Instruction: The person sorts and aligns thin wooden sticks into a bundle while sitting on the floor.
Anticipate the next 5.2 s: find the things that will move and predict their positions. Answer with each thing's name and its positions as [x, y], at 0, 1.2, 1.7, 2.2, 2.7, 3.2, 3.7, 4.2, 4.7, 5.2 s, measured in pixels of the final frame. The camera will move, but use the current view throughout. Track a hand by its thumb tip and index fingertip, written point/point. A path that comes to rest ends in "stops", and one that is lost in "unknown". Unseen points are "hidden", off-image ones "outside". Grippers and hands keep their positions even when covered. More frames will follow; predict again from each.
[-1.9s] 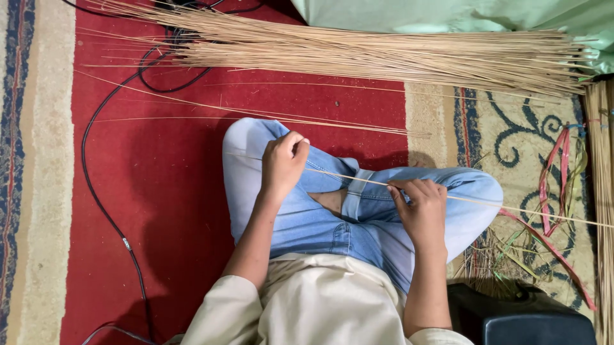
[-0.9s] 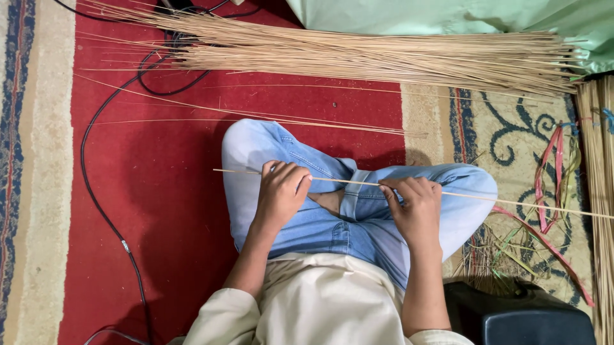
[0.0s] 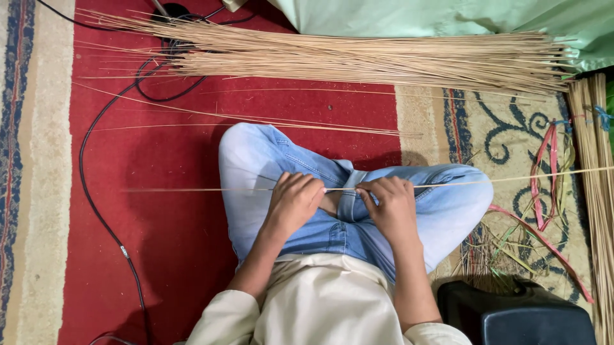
single thin wooden stick: [374, 188] [268, 179] [253, 182] [251, 181] [243, 180] [225, 177] [217, 177] [216, 181] [203, 175] [211, 177]
left hand: [324, 189]/[320, 190] [293, 177]/[289, 182] [305, 183]/[301, 185] [307, 184]/[305, 187] [311, 185]/[308, 189] [296, 178]/[292, 182] [308, 179]/[303, 181] [296, 179]/[293, 184] [303, 180]/[299, 183] [285, 171]/[272, 176]
right hand: [357, 191]/[359, 188] [403, 187]/[403, 186] [396, 187]/[398, 185] [385, 189]/[386, 188] [375, 193]/[381, 193] [401, 190]/[407, 190] [400, 191]/[407, 192] [427, 188]/[439, 168] [389, 192]/[390, 192] [396, 187]/[396, 187]

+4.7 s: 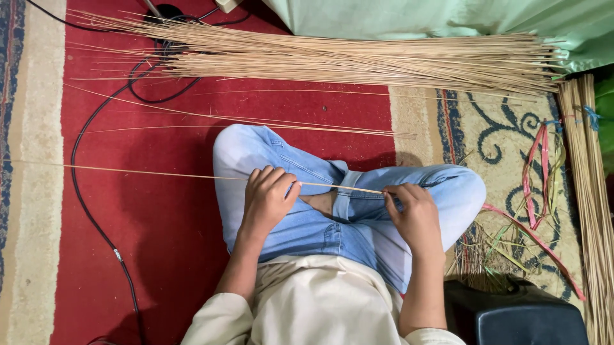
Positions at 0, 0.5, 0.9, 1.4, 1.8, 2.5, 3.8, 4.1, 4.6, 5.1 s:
single thin wooden stick: [197, 176] [204, 178] [240, 177] [326, 174] [350, 177] [392, 181] [382, 188] [370, 188] [343, 190] [323, 183]
left hand: [298, 181]/[293, 184] [279, 172]/[266, 177] [263, 174]/[247, 182] [274, 178]/[257, 186] [283, 176]/[268, 186] [296, 178]/[287, 184] [298, 181]/[296, 184] [301, 184]/[300, 187] [308, 186]/[305, 193] [299, 181]/[294, 182]
right hand: [384, 192]/[384, 192] [391, 186]/[390, 187] [422, 183]/[423, 181] [427, 186]/[427, 184] [401, 186]/[403, 186] [399, 183]/[397, 183] [385, 190]/[386, 189] [378, 191]/[380, 189] [371, 194]/[371, 193] [389, 192]/[391, 191]

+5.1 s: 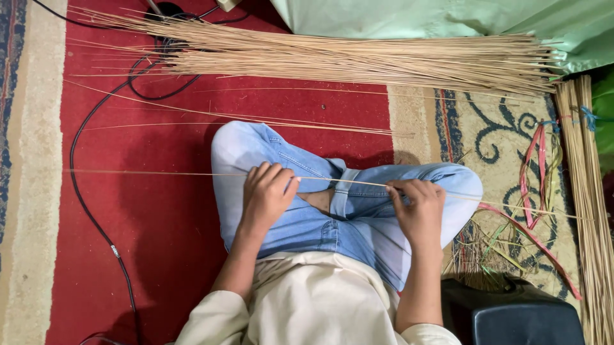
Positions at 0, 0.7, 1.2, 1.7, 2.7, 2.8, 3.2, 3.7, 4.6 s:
single thin wooden stick: [321, 178] [352, 181] [342, 183] [367, 189] [369, 185] [368, 184] [370, 185] [368, 188] [330, 175]
left hand: [297, 176]/[292, 178] [278, 174]/[276, 177] [290, 179]/[291, 183] [303, 182]/[303, 187] [297, 180]/[299, 184] [292, 179]/[293, 184] [299, 182]/[296, 187] [315, 188]/[310, 195] [292, 174]/[288, 178]
right hand: [387, 188]/[388, 187] [396, 190]/[396, 189] [385, 190]/[387, 192] [381, 192]/[378, 189] [390, 189]/[390, 188] [392, 187]/[390, 187] [388, 187]/[388, 187] [374, 189]/[372, 188] [389, 184]/[391, 186]

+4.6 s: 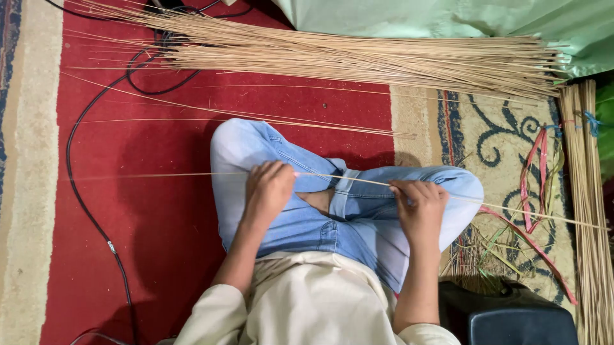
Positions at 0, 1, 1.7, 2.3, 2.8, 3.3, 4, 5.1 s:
single thin wooden stick: [331, 175] [249, 174] [351, 175] [379, 183] [247, 169] [208, 161] [258, 142] hidden
left hand: [293, 174]/[289, 178] [306, 176]/[296, 180] [283, 170]/[272, 173] [317, 181]/[317, 182] [290, 167]/[290, 171] [262, 155]/[262, 158] [301, 146]/[298, 148] [279, 115]/[278, 114]
right hand: [391, 186]/[393, 188] [390, 188]/[392, 187] [410, 184]/[414, 184] [369, 183]/[372, 184] [360, 177]/[363, 183] [398, 164]/[401, 164] [369, 152]/[367, 148] [375, 133]/[376, 123]

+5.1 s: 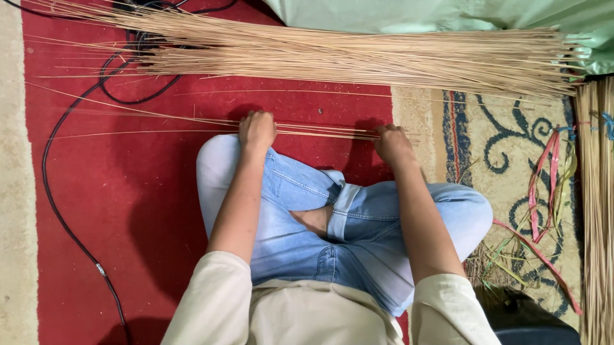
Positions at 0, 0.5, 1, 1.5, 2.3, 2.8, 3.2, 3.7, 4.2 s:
small bunch of thin wooden sticks: [230, 125] [230, 128] [231, 127] [222, 136] [229, 137] stops
left hand: [272, 125]/[271, 123] [279, 129]/[274, 122] [277, 132]/[274, 116] [275, 135]/[266, 138] [287, 137]/[274, 139] [288, 135]/[276, 138] stops
right hand: [375, 141]/[376, 130] [373, 147]/[377, 137] [379, 145]/[375, 141] [412, 148]/[426, 151] [458, 126]/[461, 116] [459, 128]/[456, 118] [455, 122]/[447, 113] [457, 122]/[447, 113] [451, 118]/[436, 111]

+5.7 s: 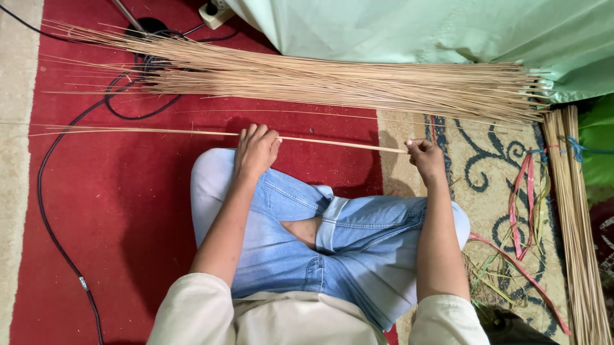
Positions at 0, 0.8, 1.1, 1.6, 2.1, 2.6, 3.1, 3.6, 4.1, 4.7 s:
small bunch of thin wooden sticks: [225, 134] [222, 139] [227, 142] [228, 143] [228, 144] [226, 143] [225, 148] [227, 149] [232, 135] [237, 154]
left hand: [279, 141]/[275, 141] [279, 144]/[280, 146] [290, 146]/[289, 146] [289, 147]/[291, 149] [288, 149]/[288, 147] [286, 149]/[288, 148] [288, 155]/[286, 143] [282, 162]/[282, 147] [291, 145]/[282, 142] [280, 161]/[264, 163]
right hand: [408, 142]/[408, 145] [390, 159]/[389, 159] [394, 162]/[393, 160] [392, 159]/[392, 158] [393, 159]/[392, 158] [392, 158]/[391, 158] [383, 176]/[389, 159] [387, 169]/[388, 165] [406, 164]/[408, 163] [463, 153]/[440, 149]

